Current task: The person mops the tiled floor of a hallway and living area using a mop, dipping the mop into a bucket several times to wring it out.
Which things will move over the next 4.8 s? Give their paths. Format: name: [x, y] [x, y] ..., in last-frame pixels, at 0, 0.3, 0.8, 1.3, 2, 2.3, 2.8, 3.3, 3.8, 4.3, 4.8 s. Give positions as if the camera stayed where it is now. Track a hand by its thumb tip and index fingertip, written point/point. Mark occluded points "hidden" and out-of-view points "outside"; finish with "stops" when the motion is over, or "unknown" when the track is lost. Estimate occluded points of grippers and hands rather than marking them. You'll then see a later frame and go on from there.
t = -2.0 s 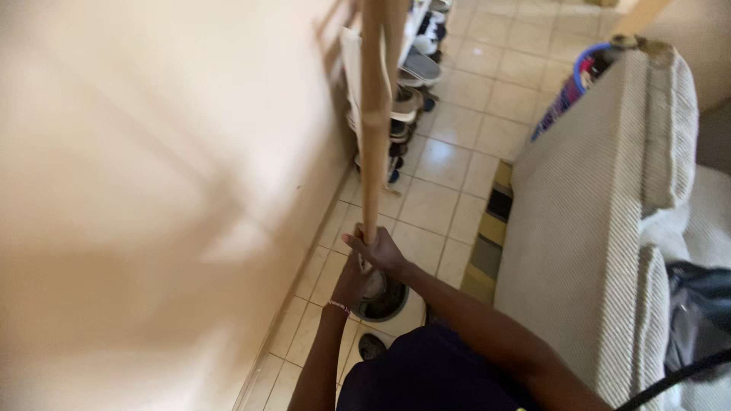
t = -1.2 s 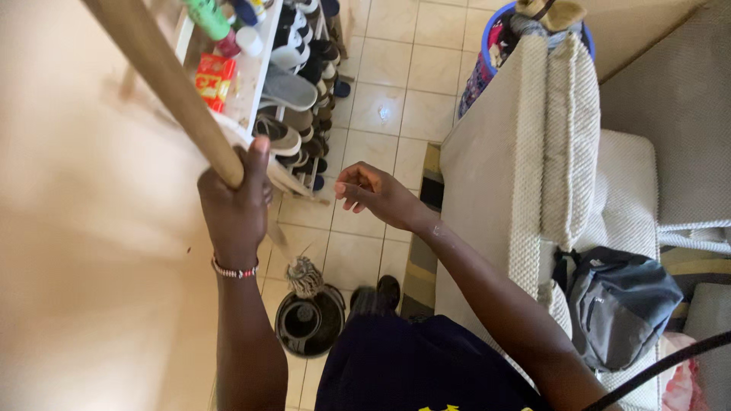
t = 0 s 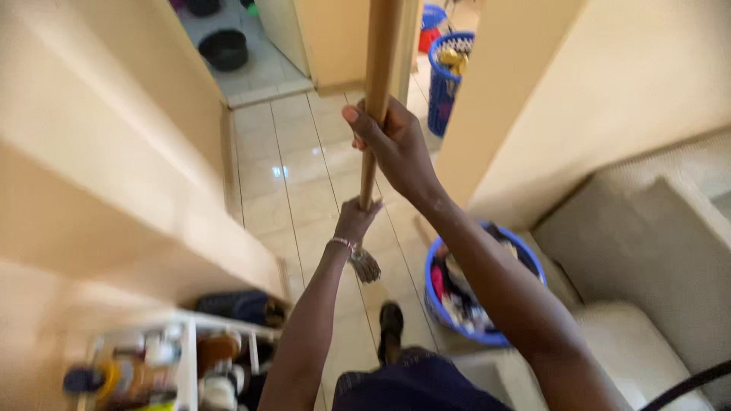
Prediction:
wooden-handled string mop: [368, 183] [317, 138] [276, 135] [282, 84] [310, 52] [325, 34] [286, 29] [278, 9] [241, 11] [249, 15] [234, 18]
left hand: [381, 204]/[369, 213] [332, 170]/[325, 172] [293, 174]/[293, 173] [300, 126]/[297, 121] [326, 101]/[322, 103] [340, 81]/[336, 81] [301, 76]/[298, 71] [303, 55]/[300, 53] [261, 55]/[260, 51] [273, 63]/[271, 64] [250, 63]/[251, 62]
right hand: [347, 115]/[352, 121] [291, 59]/[302, 68] [249, 43]/[258, 49] [267, 5]/[276, 25] outside outside outside outside outside outside outside

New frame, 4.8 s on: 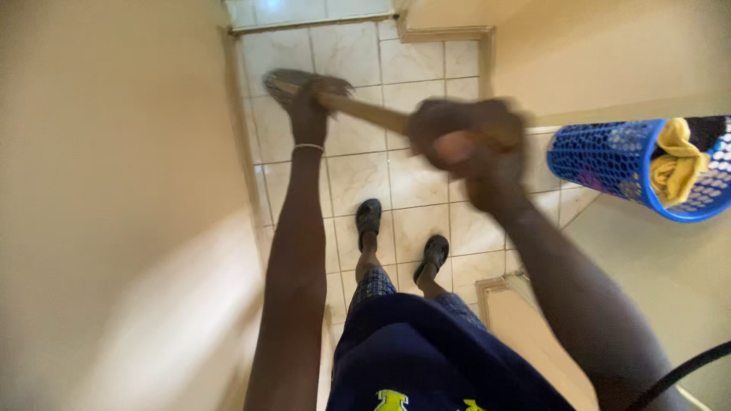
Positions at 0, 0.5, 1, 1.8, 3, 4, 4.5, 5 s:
wooden-handled string mop: [333, 102] [433, 92] [571, 158] [592, 164] [476, 350] outside outside outside
left hand: [326, 96]/[325, 88] [410, 72]/[404, 64] [527, 153]/[523, 147] [528, 141]/[532, 130] [439, 282]/[437, 275] [543, 351]/[536, 337] outside/[485, 397] outside
right hand: [448, 137]/[436, 163] [593, 157]/[570, 207] outside outside outside outside outside outside

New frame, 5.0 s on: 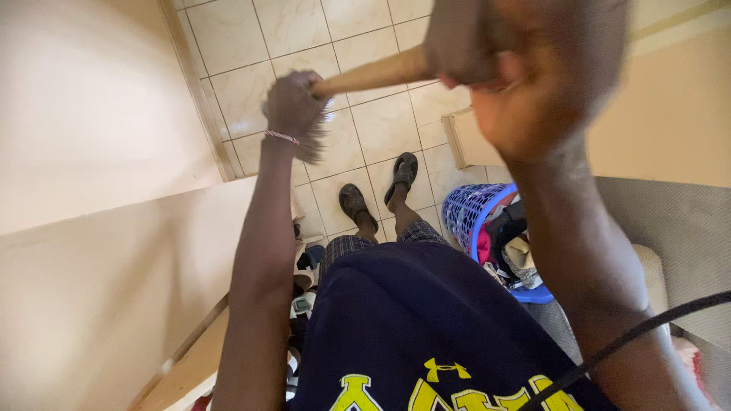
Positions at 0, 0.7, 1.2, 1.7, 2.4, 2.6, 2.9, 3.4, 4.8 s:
wooden-handled string mop: [323, 88] [342, 99] [285, 130] [311, 1] outside outside outside outside outside
left hand: [333, 92]/[322, 84] [362, 91]/[351, 98] [314, 136]/[309, 123] [338, 37]/[327, 15] outside outside outside outside [391, 22]/[367, 31]
right hand: [442, 5]/[450, 81] [395, 68]/[408, 123] [301, 37]/[334, 73] outside outside outside outside outside outside

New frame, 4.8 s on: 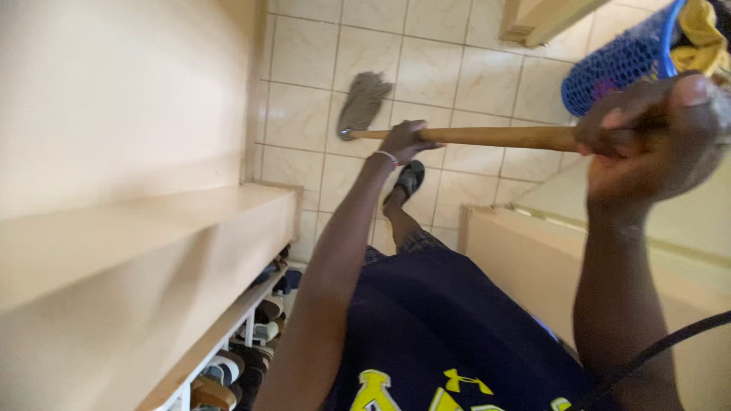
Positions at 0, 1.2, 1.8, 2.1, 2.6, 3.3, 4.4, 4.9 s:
wooden-handled string mop: [429, 135] [422, 299] [347, 267] [327, 275] [289, 329] outside outside outside
left hand: [443, 143]/[419, 137] [431, 268]/[431, 258] [367, 234]/[362, 222] [351, 231]/[344, 226] [320, 266]/[317, 268] outside/[279, 407] unknown
right hand: [707, 99]/[621, 141] outside [414, 402]/[404, 382] [373, 388]/[366, 344] outside/[252, 392] outside outside outside

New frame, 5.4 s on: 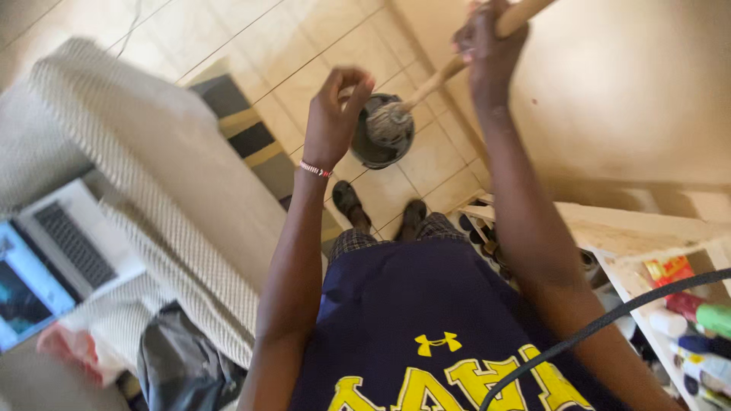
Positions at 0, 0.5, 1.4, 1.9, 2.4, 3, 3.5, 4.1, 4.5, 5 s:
wooden-handled string mop: [455, 66] outside outside outside [539, 29] [534, 0] [719, 25] [585, 13] [523, 8] [465, 3]
left hand: [371, 84]/[368, 80] outside/[522, 3] outside outside/[572, 8] outside outside/[539, 31] outside unknown
right hand: [483, 6]/[477, 29] [446, 26]/[454, 12] [451, 12]/outside [433, 57]/[439, 51] [447, 47]/[446, 68] unknown

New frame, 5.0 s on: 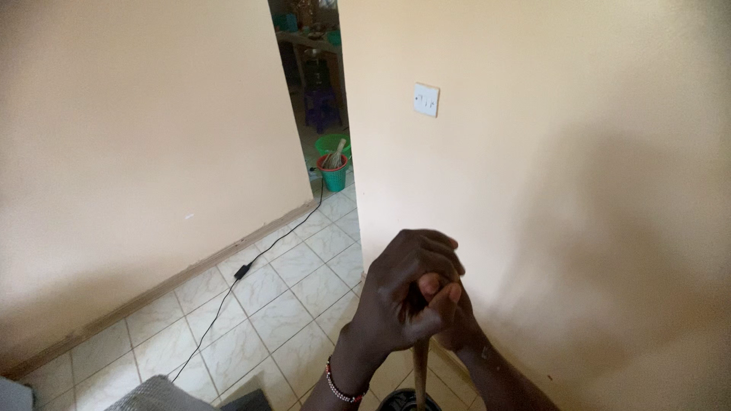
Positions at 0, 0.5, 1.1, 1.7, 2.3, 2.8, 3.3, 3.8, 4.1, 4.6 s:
wooden-handled string mop: [421, 360] [458, 382] [477, 321] [486, 293] [509, 397] [501, 402] outside hidden hidden hidden
left hand: [459, 287]/[449, 276] [556, 347]/[535, 273] [566, 219]/[553, 234] [495, 226]/[514, 230] [452, 383]/[465, 376] outside outside outside unknown
right hand: [429, 277]/[413, 275] [467, 278]/[445, 281] [495, 232]/[486, 243] [484, 275]/[483, 268] [490, 374]/[484, 387] [543, 356]/[522, 393] outside unknown

